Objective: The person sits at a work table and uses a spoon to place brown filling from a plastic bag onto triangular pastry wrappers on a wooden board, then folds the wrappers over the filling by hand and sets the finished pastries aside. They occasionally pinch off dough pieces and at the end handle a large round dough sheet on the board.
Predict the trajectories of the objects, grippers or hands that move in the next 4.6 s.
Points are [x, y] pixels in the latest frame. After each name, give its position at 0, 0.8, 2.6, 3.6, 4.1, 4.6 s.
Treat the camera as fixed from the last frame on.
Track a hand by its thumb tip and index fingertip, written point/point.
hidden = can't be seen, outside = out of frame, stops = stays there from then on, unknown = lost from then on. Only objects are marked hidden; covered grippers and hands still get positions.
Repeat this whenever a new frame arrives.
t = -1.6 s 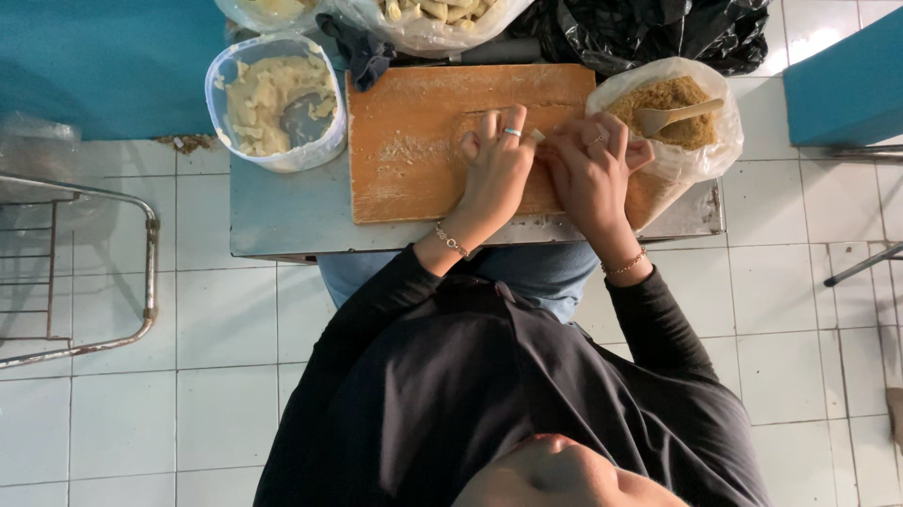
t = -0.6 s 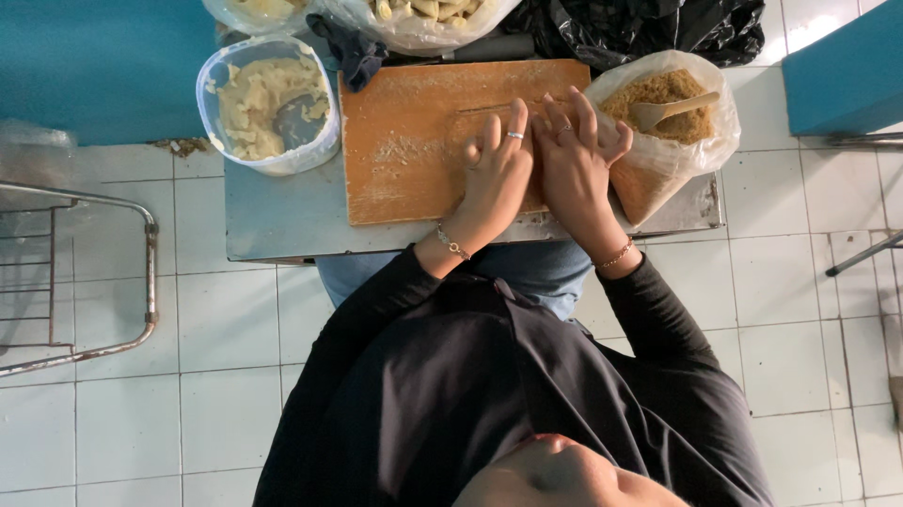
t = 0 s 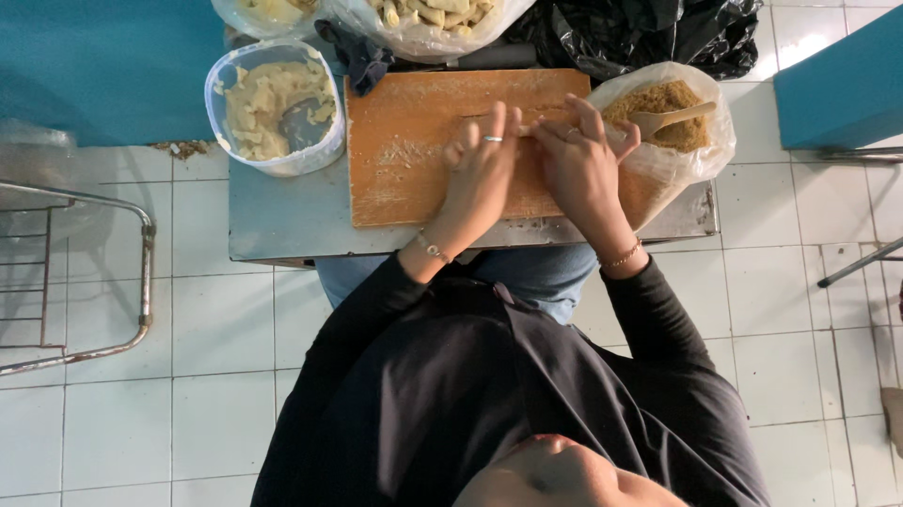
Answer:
black plastic bag: [649, 35] [649, 35] [692, 27] [714, 14] stops
left hand: [504, 160]/[515, 112] [454, 178]/[457, 158] [592, 25]/[608, 10] [598, 30]/[593, 23] [592, 19]/[594, 18] [596, 29]/[591, 22]
right hand: [548, 146]/[535, 132] [522, 19]/outside outside/[658, 7] [614, 56]/[622, 24] [606, 65]/[615, 26] [613, 47]/[615, 28]

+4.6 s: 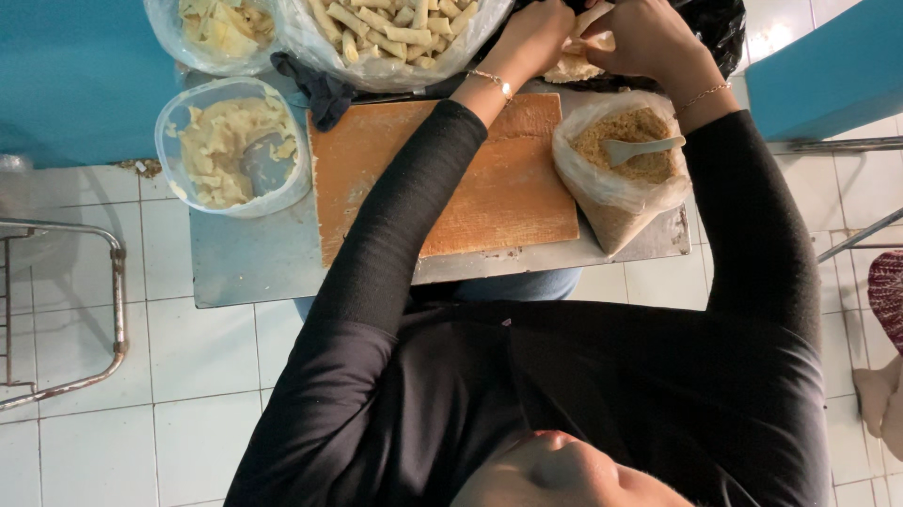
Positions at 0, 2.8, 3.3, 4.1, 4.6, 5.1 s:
stack of round pastry wrappers: [583, 46] hidden hidden [524, 113] [486, 96] [458, 161]
black plastic bag: [687, 35] [687, 35] [635, 52] [594, 74] stops
left hand: [567, 37]/[562, 30] [605, 63]/[590, 51] [577, 75]/[573, 46] [479, 121]/[483, 72] [433, 119]/[437, 111] [410, 180]/[422, 179]

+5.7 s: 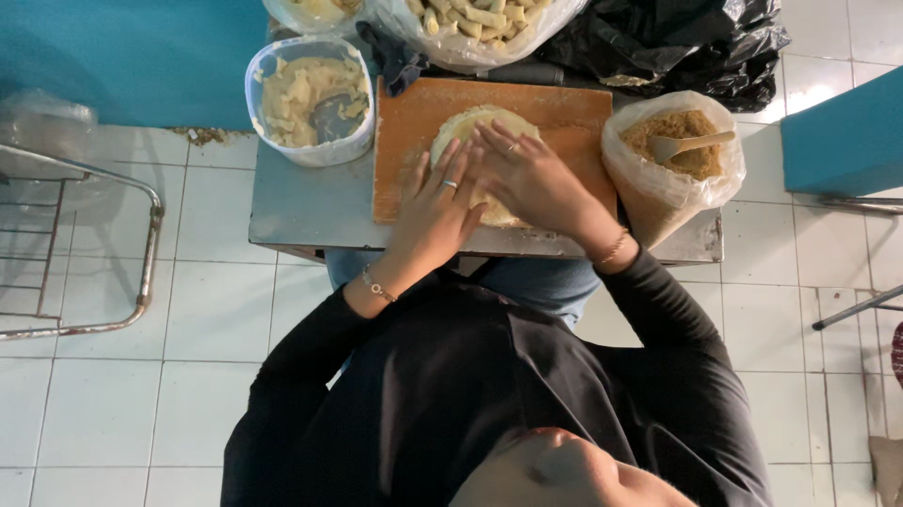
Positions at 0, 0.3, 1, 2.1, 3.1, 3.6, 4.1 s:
single round pastry wrapper: hidden hidden hidden [496, 158] [496, 158] [563, 296] [505, 193]
left hand: [476, 203]/[474, 153] [470, 193]/[457, 141] [438, 167]/[431, 142] [457, 129]/[456, 127] [480, 124]/[487, 107] [485, 129]/[482, 118] [486, 138]/[477, 157]
right hand: [485, 186]/[477, 137] [487, 168]/[478, 125] [482, 136]/[477, 127] [489, 129]/[493, 113] [513, 144]/[513, 124] [590, 270]/[585, 265] [511, 156]/[516, 138]

